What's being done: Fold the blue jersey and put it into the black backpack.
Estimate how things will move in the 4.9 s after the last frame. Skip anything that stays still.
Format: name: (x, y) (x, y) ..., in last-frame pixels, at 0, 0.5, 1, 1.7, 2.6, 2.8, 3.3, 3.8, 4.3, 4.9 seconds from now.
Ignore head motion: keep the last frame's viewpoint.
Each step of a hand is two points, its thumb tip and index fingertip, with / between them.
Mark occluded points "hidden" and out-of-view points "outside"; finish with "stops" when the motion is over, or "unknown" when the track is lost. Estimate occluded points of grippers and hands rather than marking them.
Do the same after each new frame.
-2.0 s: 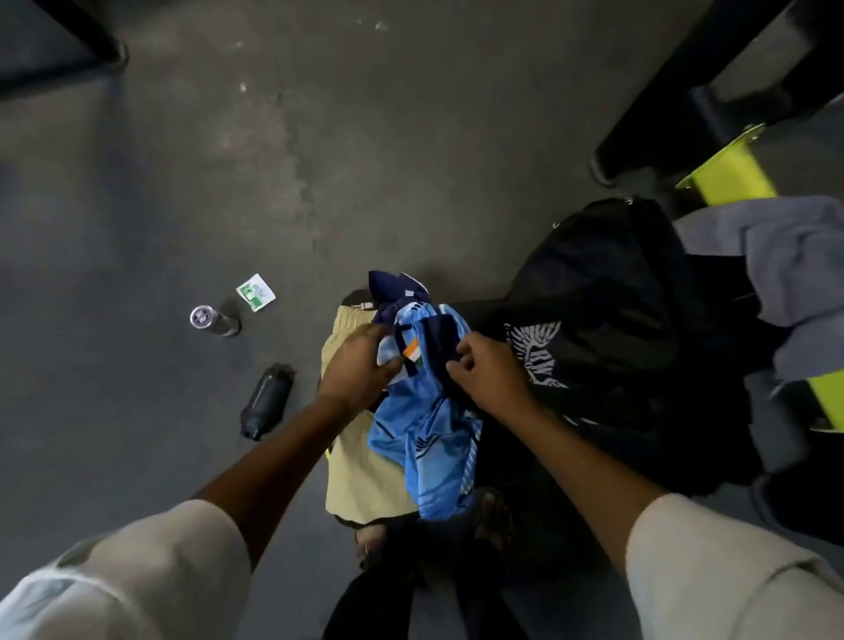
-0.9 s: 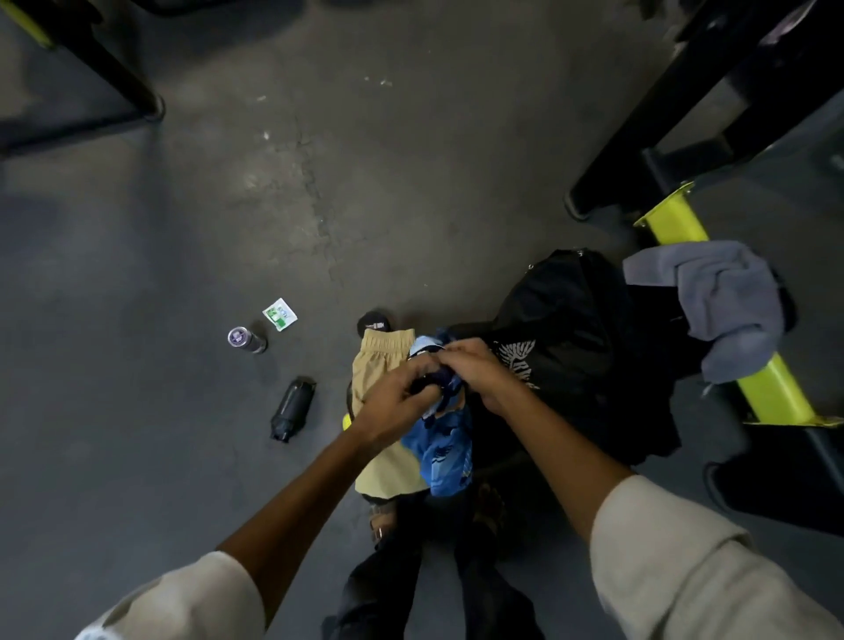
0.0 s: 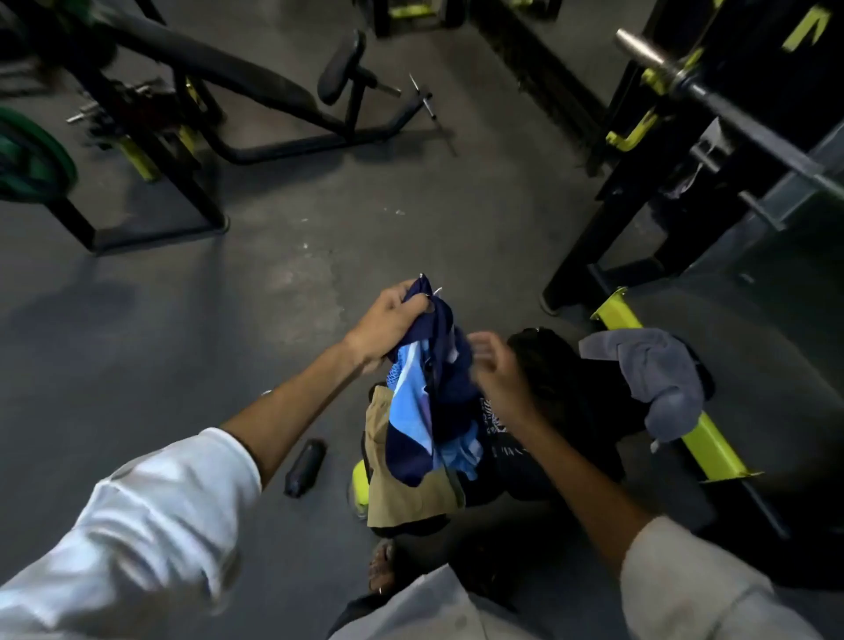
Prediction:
blue jersey: (430, 385) (412, 364) (418, 379) (381, 303) (427, 285) (402, 275) (390, 299) (419, 308) (390, 281) (382, 281)
left hand: (433, 308)/(430, 308) (395, 339)/(403, 300) (369, 263)/(389, 281) (413, 122)/(420, 161) (447, 41)/(437, 35) outside (361, 121)/(338, 83) (393, 245)/(416, 259) (382, 223)/(380, 235) (336, 165)/(356, 158)
right hand: (463, 368)/(462, 344) (463, 288)/(448, 302) (459, 283)/(448, 286) (411, 264)/(410, 245) (444, 333)/(430, 293) (437, 338)/(413, 293) (430, 325)/(394, 301) (432, 251)/(399, 228) (435, 260)/(452, 200) (420, 283)/(410, 256)

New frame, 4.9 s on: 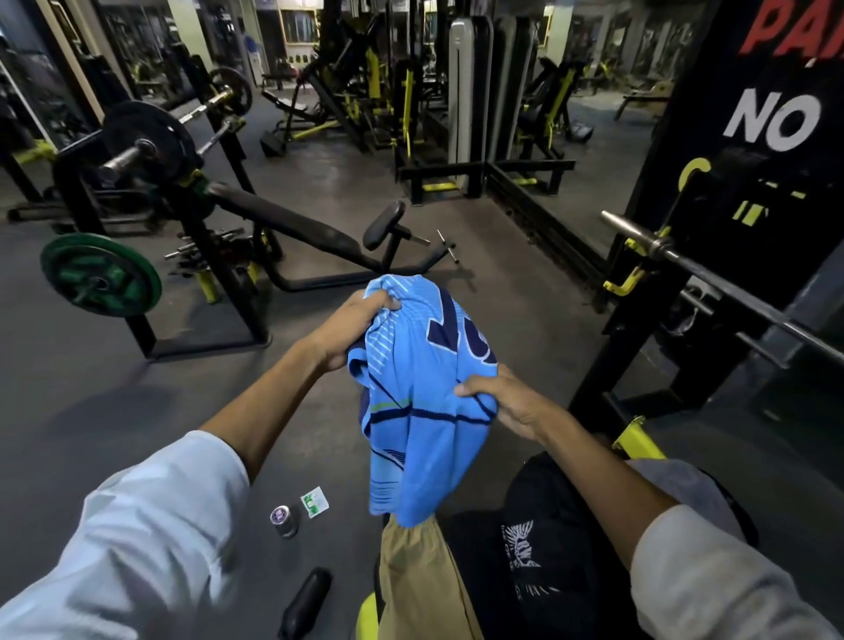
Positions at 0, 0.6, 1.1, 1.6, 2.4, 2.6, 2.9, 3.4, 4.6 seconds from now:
blue jersey: (422, 389) (414, 387) (447, 409) (427, 386) (438, 403) (435, 402) (456, 399) (510, 454) (670, 548)
black backpack: (564, 554) (564, 554) (564, 554) (564, 554) (564, 554) (564, 554) (564, 554) (564, 554) (591, 518)
left hand: (397, 306)/(410, 302) (368, 311)/(371, 314) (433, 391)/(423, 382) (422, 361)/(409, 341) (412, 385)/(444, 379) (412, 382)/(438, 376) (426, 385)/(445, 388) (496, 443)/(496, 442) (607, 565)/(566, 529)
right hand: (451, 393)/(443, 372) (439, 376)/(433, 349) (435, 355)/(456, 332) (449, 361)/(453, 342) (465, 368)/(457, 372) (465, 383)/(453, 373) (474, 377)/(466, 359) (525, 465)/(519, 454) (680, 557)/(676, 545)

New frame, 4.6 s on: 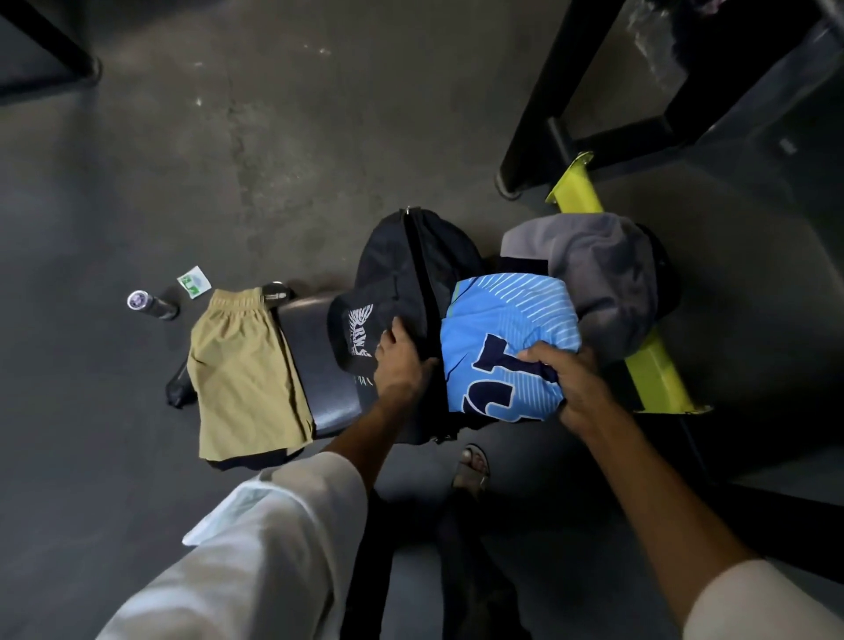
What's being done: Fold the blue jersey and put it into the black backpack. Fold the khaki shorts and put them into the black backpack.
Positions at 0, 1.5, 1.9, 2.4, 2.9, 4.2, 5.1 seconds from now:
blue jersey: (508, 347) (427, 350) (408, 338) hidden hidden hidden hidden
khaki shorts: (247, 376) (247, 376) (247, 376) (247, 376) (246, 375) (215, 357) (140, 290)
black backpack: (409, 310) (403, 321) (407, 320) (400, 346) stops
left hand: (436, 360)/(396, 319) (358, 370)/(341, 321) (378, 367)/(353, 319) (325, 371)/(305, 345) (182, 402)/(186, 391) (97, 383)/(81, 315) outside
right hand: (517, 359)/(519, 343) (410, 371)/(415, 359) (410, 372)/(403, 342) (350, 356)/(344, 326) (239, 391)/(240, 378) (168, 348)/(175, 308) outside

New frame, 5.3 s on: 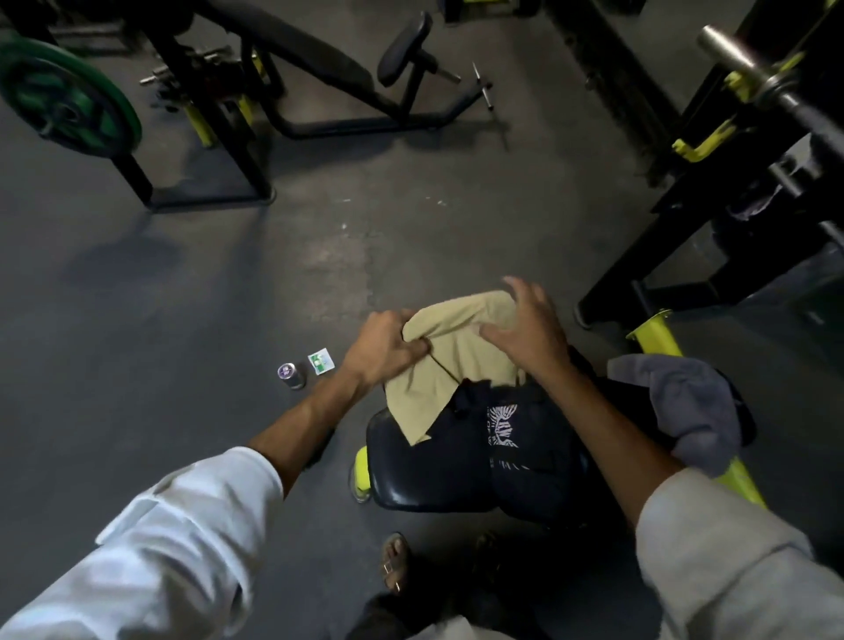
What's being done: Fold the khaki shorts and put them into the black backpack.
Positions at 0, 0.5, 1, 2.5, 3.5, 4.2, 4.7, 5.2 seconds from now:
khaki shorts: (451, 354) (467, 342) (486, 344) (650, 447) (552, 436) (550, 435) (556, 439) (582, 424)
black backpack: (547, 449) (547, 449) (547, 449) (545, 418) (545, 426) stops
left hand: (423, 344)/(433, 328) (457, 335)/(450, 319) (456, 330)/(459, 332) (586, 445)/(566, 445) (522, 445)/(513, 418) (527, 446)/(513, 413) (529, 448)/(516, 411) (566, 444)/(537, 403)
right hand: (478, 330)/(501, 291) (488, 349)/(482, 332) (523, 341)/(509, 336) (675, 451)/(657, 444) (563, 435)/(565, 409) (565, 449)/(561, 421) (566, 478)/(560, 445) (592, 458)/(586, 448)

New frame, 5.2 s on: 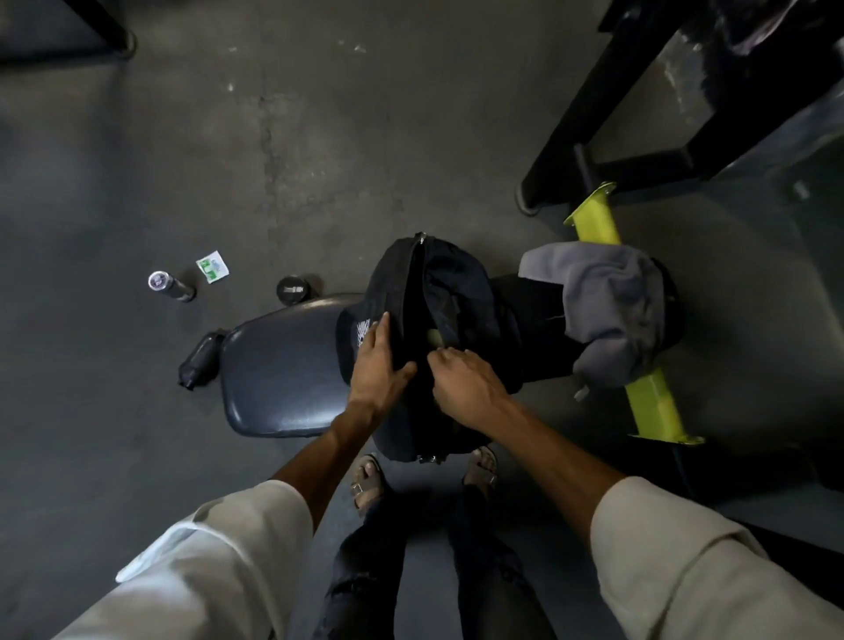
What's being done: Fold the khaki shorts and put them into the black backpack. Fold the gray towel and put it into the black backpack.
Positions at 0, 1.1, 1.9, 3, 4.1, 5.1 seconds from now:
gray towel: (604, 303) (608, 296) (602, 322) (492, 135) (474, 167) (474, 160)
left hand: (413, 366)/(383, 314) (600, 321)/(601, 319) (631, 280)/(635, 284) outside outside (233, 20)/(221, 21)
right hand: (440, 384)/(438, 370) (654, 343)/(652, 348) (717, 280)/(701, 287) (576, 204)/(554, 200) (702, 89)/outside (737, 45)/(762, 51)

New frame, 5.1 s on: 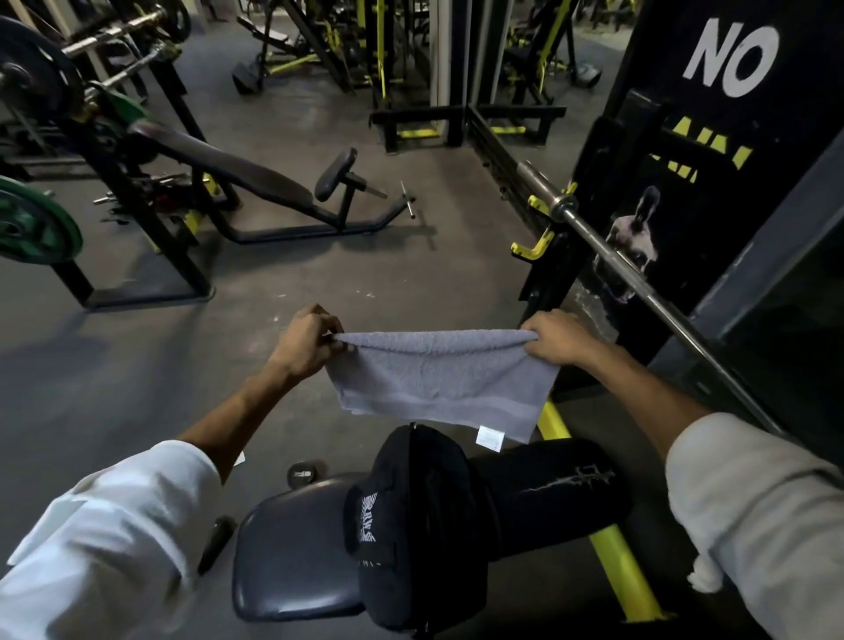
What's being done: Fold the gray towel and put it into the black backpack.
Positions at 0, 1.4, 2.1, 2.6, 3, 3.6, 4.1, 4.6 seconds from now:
gray towel: (443, 380) (451, 350) (471, 373) (481, 360) (490, 347) (457, 357) (450, 363) (429, 333)
left hand: (344, 342)/(339, 342) (409, 307)/(406, 321) (430, 401)/(417, 349) (415, 390)/(405, 372) (420, 383)/(414, 388) (418, 352)/(415, 317) (407, 317)/(408, 320) (413, 341)/(394, 320)
right hand: (531, 349)/(536, 354) (475, 289)/(473, 280) (491, 321)/(497, 317) (515, 314)/(528, 312) (506, 299)/(506, 293) (493, 359)/(483, 320) (478, 339)/(482, 319) (483, 349)/(458, 373)

